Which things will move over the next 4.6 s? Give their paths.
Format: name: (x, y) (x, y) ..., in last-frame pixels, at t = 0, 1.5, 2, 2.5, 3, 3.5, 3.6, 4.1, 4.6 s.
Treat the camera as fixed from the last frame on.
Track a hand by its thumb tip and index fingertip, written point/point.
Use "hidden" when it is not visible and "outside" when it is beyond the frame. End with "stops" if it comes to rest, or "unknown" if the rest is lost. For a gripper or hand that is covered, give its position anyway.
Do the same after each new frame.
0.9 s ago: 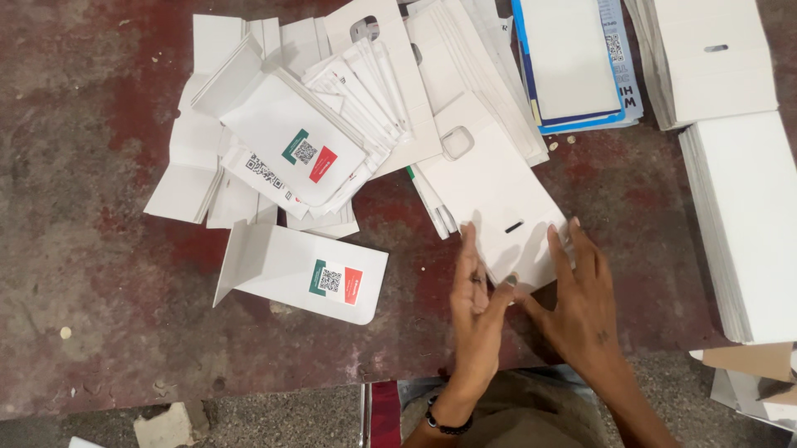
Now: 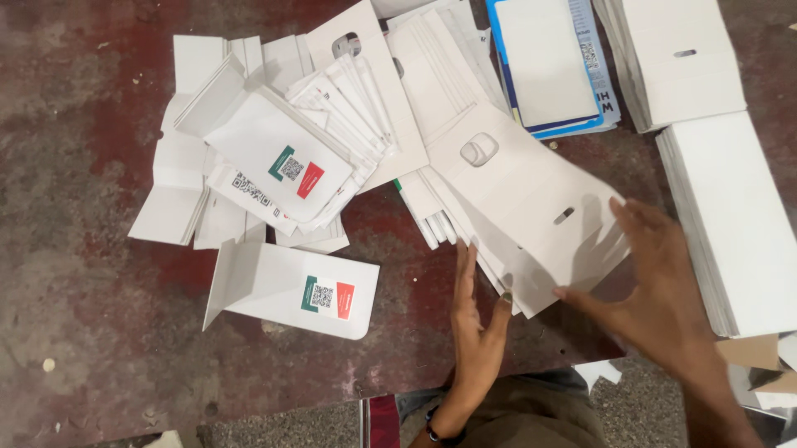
white die-cut card with window and slot: (530, 199) (668, 13) (674, 17) (674, 17) (674, 17) (674, 17) (674, 17) hidden hidden
white die-cut card with window and slot: (508, 246) (508, 246) (508, 246) (510, 206) (515, 207) (536, 196) (549, 184) (677, 49) (680, 10)
left hand: (508, 297)/(472, 243) (498, 291)/(473, 246) (496, 304)/(476, 249) (494, 310)/(474, 248) (496, 304)/(476, 251) (497, 305)/(477, 249) (498, 304)/(477, 248) stops
right hand: (562, 299)/(622, 205) (646, 111)/(705, 81) (527, 251)/(562, 177) (503, 278)/(542, 209) (513, 279)/(554, 203) (534, 280)/(584, 185) (547, 273)/(605, 170) (645, 132)/(753, 40) (653, 74)/(719, 28)

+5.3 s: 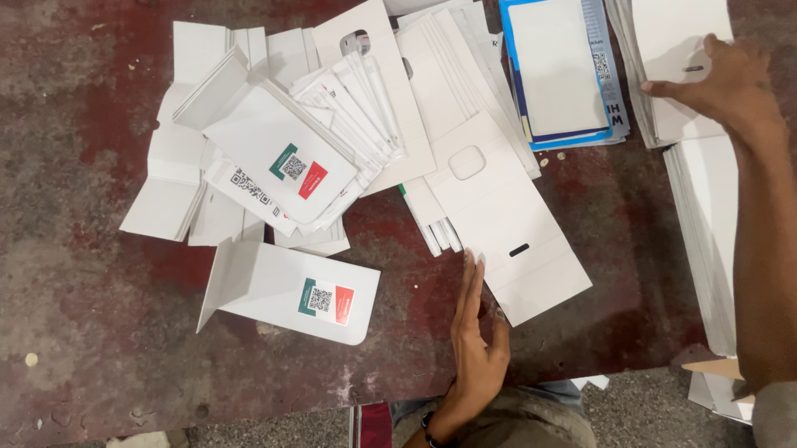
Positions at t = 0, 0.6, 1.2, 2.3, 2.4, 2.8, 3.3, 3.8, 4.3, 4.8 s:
white die-cut card with window and slot: (685, 36) (696, 49) (696, 49) hidden hidden hidden hidden hidden hidden hidden
white die-cut card with window and slot: (499, 218) (515, 221) (536, 228) (701, 61) (697, 53) (687, 35) (689, 48) stops
white die-cut card with window and slot: (431, 103) (431, 103) (431, 103) (431, 103) (431, 103) (431, 103) (431, 103) (431, 103) (421, 149) (453, 197)
left hand: (497, 318)/(478, 260) (493, 316)/(462, 263) (510, 330)/(488, 268) (509, 320)/(488, 263) (507, 320)/(489, 263) (507, 317)/(488, 263) (506, 318)/(487, 262) (470, 257)/(424, 207) (457, 259)/(414, 210) (508, 328)/(475, 256)
right hand: (648, 98)/(709, 57) (496, 285)/(532, 210) (522, 297)/(565, 212) (662, 134)/(761, 61) (658, 125)/(757, 52) (647, 105)/(736, 38) (637, 107)/(721, 38) (486, 201)/(503, 162) (481, 199)/(497, 174) (537, 226)/(547, 208)

